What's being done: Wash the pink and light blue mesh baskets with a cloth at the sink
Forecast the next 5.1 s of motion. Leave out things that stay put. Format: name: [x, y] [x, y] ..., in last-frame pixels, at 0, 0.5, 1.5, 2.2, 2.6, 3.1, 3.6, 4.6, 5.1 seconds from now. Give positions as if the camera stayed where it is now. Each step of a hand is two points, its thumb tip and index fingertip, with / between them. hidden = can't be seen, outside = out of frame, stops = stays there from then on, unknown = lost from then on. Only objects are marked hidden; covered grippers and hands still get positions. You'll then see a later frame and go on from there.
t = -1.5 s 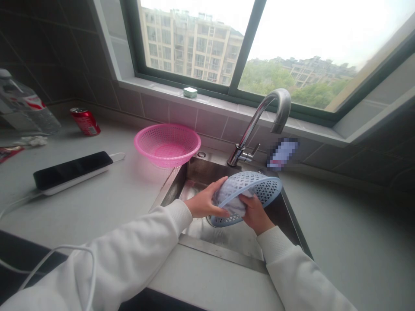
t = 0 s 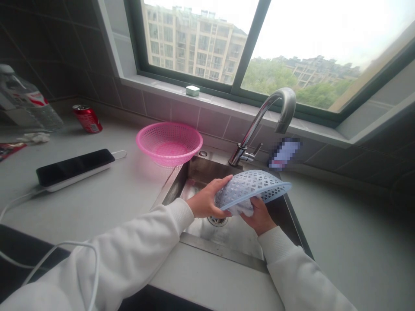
light blue mesh basket: [252, 190] [252, 189] [247, 191] [251, 191] [251, 190] [242, 196] [245, 196] [247, 198] [248, 199]
white and grey cloth: [241, 201] [239, 204] hidden [237, 203] [236, 205] [237, 204] [241, 201] [254, 195] [248, 198]
left hand: [231, 218]/[233, 175] [232, 222]/[235, 175] [231, 218]/[229, 177] [231, 219]/[232, 178] [232, 221]/[232, 178] [232, 211]/[225, 175] [233, 213]/[229, 176] stops

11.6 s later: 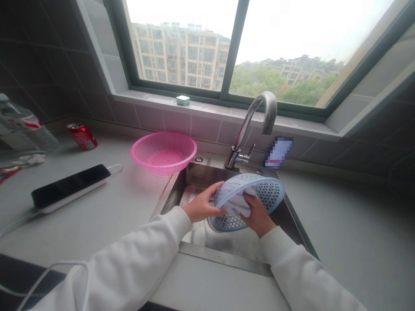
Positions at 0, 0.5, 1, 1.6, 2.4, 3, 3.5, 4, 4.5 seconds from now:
white and grey cloth: [238, 202] [233, 207] [233, 208] [244, 203] [235, 207] [240, 202] [244, 200] [247, 198] [242, 200]

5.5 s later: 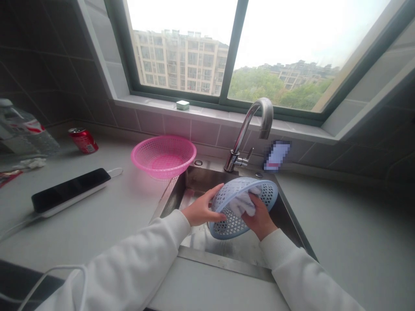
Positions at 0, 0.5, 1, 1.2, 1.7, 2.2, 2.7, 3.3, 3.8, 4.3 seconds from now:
white and grey cloth: [244, 201] [227, 212] [225, 210] [233, 203] [224, 212] [243, 188] [223, 218] [224, 213] [232, 198] [234, 195]
left hand: [227, 221]/[223, 184] [223, 204]/[218, 180] [224, 206]/[220, 183] [223, 202]/[219, 180] [225, 204]/[221, 184] [225, 206]/[224, 184] [223, 202]/[222, 182] [225, 209]/[223, 185] [225, 207]/[223, 184] [225, 203]/[223, 184]
right hand: [241, 192]/[238, 190] [235, 213]/[229, 207] [228, 214]/[219, 205] [240, 209]/[234, 203] [227, 217]/[217, 207] [244, 197]/[242, 189] [232, 219]/[223, 217] [228, 215]/[216, 208] [236, 202]/[229, 191] [237, 200]/[231, 190]

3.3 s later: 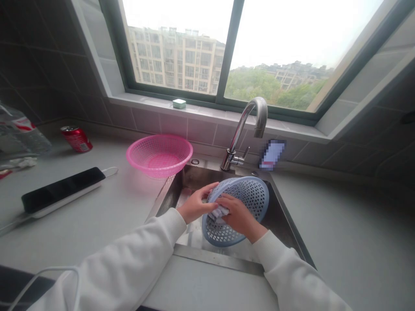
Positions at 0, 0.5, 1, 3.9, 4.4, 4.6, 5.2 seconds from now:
light blue mesh basket: [236, 210] [234, 209] [236, 209] [222, 198] [213, 205] [216, 209] [222, 209]
white and grey cloth: [220, 211] [228, 196] [230, 193] hidden [245, 196] [231, 200] [248, 194]
left hand: [221, 207]/[219, 184] [221, 204]/[219, 183] [221, 201]/[219, 182] [193, 177]/[201, 178] [218, 204]/[216, 194] [221, 216]/[223, 208] [222, 221]/[224, 213]
right hand: [224, 213]/[212, 206] [232, 200]/[225, 189] [233, 198]/[227, 188] unknown

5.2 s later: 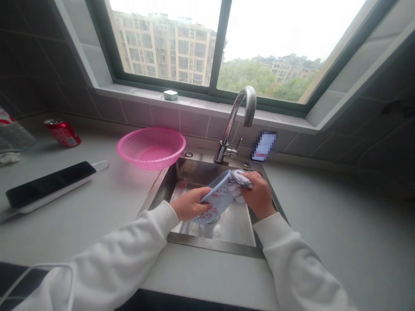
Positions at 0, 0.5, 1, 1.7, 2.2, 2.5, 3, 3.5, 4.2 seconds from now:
light blue mesh basket: [215, 198] [209, 193] [211, 199] [212, 197] [216, 186] [209, 169] [208, 174] [203, 177] [214, 184]
white and grey cloth: [240, 183] [221, 194] [228, 190] [233, 189] [254, 183] [250, 185] [251, 182] [226, 196] [242, 183]
left hand: [214, 208]/[217, 202] [205, 203]/[207, 201] [211, 191]/[204, 197] [209, 190]/[200, 197] [198, 182]/[185, 189] [176, 164]/[186, 161] [181, 164]/[192, 162] [178, 165]/[193, 170] [211, 189]/[210, 190]
right hand: [244, 187]/[236, 177] [229, 200]/[219, 192] [233, 193]/[225, 185] [237, 191]/[230, 184] [253, 177]/[252, 176] [250, 178]/[249, 175] [255, 178]/[255, 175] [225, 202]/[222, 199] [244, 185]/[241, 177]

